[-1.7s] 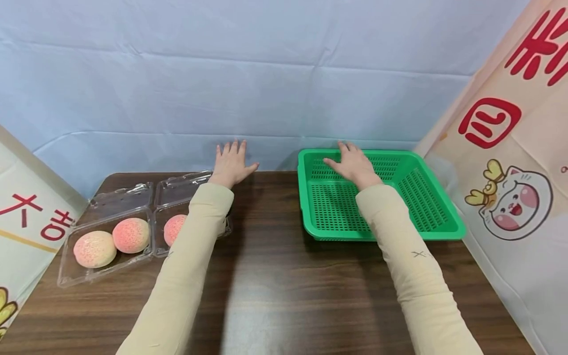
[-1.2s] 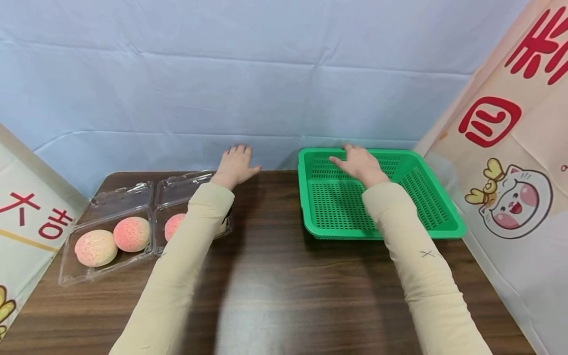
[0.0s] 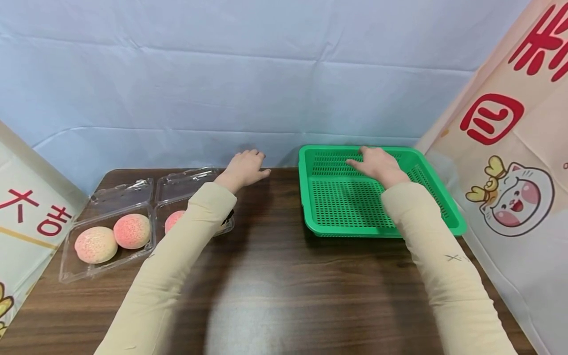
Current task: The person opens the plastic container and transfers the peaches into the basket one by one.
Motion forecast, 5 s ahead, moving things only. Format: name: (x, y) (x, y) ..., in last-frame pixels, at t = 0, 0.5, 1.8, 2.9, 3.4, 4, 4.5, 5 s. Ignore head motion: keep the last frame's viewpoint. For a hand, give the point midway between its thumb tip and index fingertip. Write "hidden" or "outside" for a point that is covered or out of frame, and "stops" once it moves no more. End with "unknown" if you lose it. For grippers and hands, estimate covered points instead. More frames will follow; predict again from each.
left hand: (273, 164) (273, 165) (275, 171) (273, 177) (272, 179) (270, 184) (266, 187) (260, 190)
right hand: (359, 157) (367, 159) (386, 162) (403, 166) (412, 169) (420, 173) (428, 177) (436, 182)

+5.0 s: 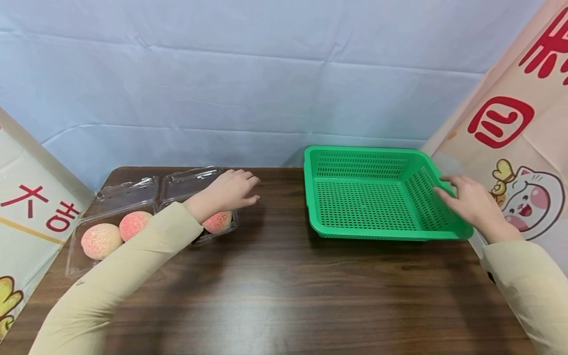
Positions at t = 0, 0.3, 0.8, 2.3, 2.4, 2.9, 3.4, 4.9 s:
left hand: (265, 190) (261, 191) (257, 192) (243, 198) (242, 198) (239, 201) (236, 202) (232, 212)
right hand: (442, 184) (445, 186) (448, 190) (452, 197) (452, 197) (454, 200) stops

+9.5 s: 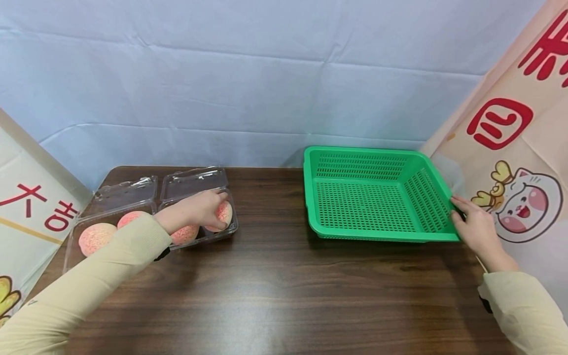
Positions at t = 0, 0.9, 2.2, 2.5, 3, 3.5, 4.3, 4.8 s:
pink and cream peach: (219, 215) (221, 212) (229, 210) (232, 209) (237, 208) (242, 206) (250, 205) (254, 203)
left hand: (234, 211) (236, 210) (244, 208) (247, 207) (252, 206) (257, 205) (265, 204) (269, 202)

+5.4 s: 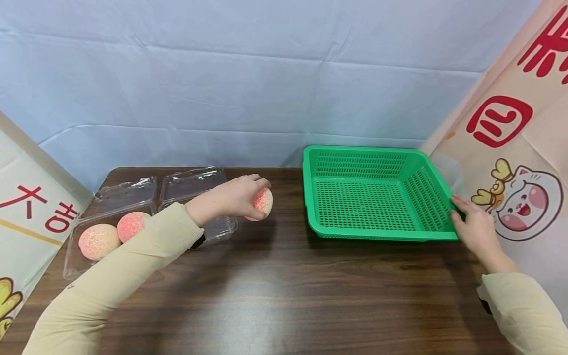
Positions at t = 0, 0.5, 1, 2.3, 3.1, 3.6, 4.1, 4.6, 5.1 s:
pink and cream peach: (258, 202) (262, 202) (266, 201) (278, 196) (286, 195) (291, 193) (296, 191) (302, 190) (308, 188)
left hand: (274, 202) (276, 201) (280, 199) (292, 195) (299, 192) (305, 192) (310, 190) (315, 188) (321, 186)

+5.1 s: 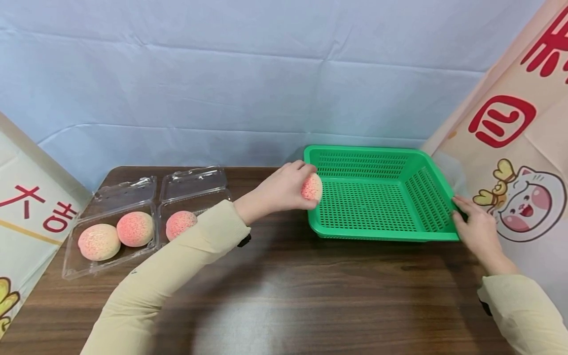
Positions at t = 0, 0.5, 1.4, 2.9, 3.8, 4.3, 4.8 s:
pink and cream peach: (308, 188) (316, 187) (330, 190) (352, 198) (362, 201) (365, 206) (366, 208)
left hand: (322, 187) (329, 185) (344, 189) (365, 196) (375, 200) (380, 207) (381, 209)

